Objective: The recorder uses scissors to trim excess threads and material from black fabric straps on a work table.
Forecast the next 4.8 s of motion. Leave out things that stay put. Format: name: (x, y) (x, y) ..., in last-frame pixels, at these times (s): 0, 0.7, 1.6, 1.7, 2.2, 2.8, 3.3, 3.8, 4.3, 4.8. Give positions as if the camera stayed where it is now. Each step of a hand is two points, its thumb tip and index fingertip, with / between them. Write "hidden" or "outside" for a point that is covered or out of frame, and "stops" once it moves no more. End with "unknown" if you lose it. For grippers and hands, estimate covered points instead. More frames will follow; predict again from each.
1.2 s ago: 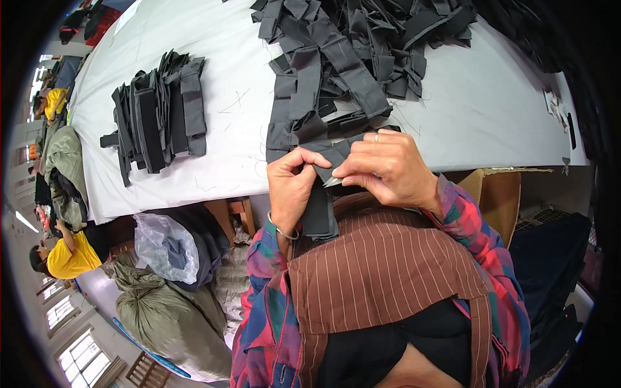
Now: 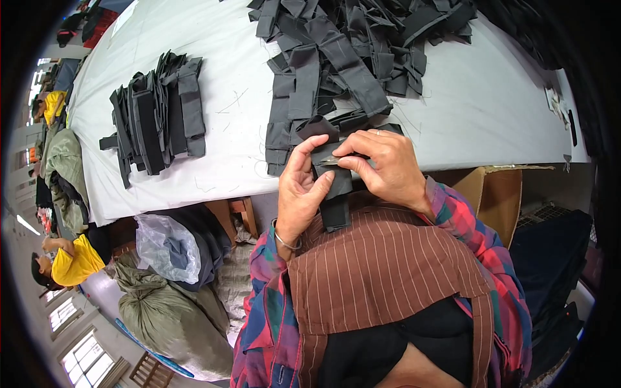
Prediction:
small metal thread snips: (342, 161) (351, 158) (351, 163) (351, 163) (366, 161) (342, 159) (331, 157) (356, 129) (374, 153) (363, 150)
black fabric strap: (333, 177) (327, 180) (323, 178) (322, 178) (317, 177) (318, 169) (307, 174) (332, 156) (337, 152) (336, 141)
left hand: (333, 176)/(322, 137) (322, 178)/(319, 153) (328, 174)/(315, 155) (327, 172)/(314, 153) (278, 159)/(310, 157) (302, 170)/(299, 151) (271, 176)/(292, 151) (330, 182)/(329, 180) (336, 151)/(330, 127) (323, 131)/(334, 124)
right hand: (342, 162)/(347, 155) (349, 159)/(351, 154) (352, 164)/(353, 156) (350, 164)/(351, 156) (353, 156)/(353, 152) (329, 176)/(329, 149) (320, 172)/(316, 151) (336, 141)/(332, 129) (358, 147)/(346, 140) (361, 141)/(342, 132)

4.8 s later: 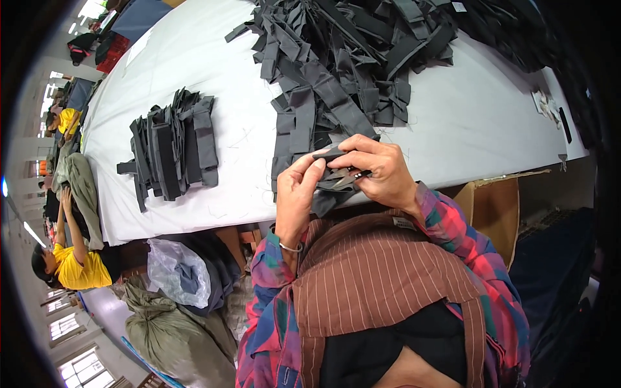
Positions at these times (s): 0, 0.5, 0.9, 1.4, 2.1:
small metal thread snips: (353, 177) (349, 154) (341, 158) (360, 158) (345, 181)
black fabric strap: (330, 170) (332, 179) (336, 184) (316, 151) (312, 153)
left hand: (319, 162)/(328, 156) (318, 162)/(326, 166) (322, 167)/(328, 173) (323, 180)/(309, 165) (325, 183)/(310, 173)
right hand: (352, 169)/(334, 161) (353, 160)/(346, 141) (349, 157)/(344, 148) (361, 162)/(356, 147) (350, 184)/(349, 175)

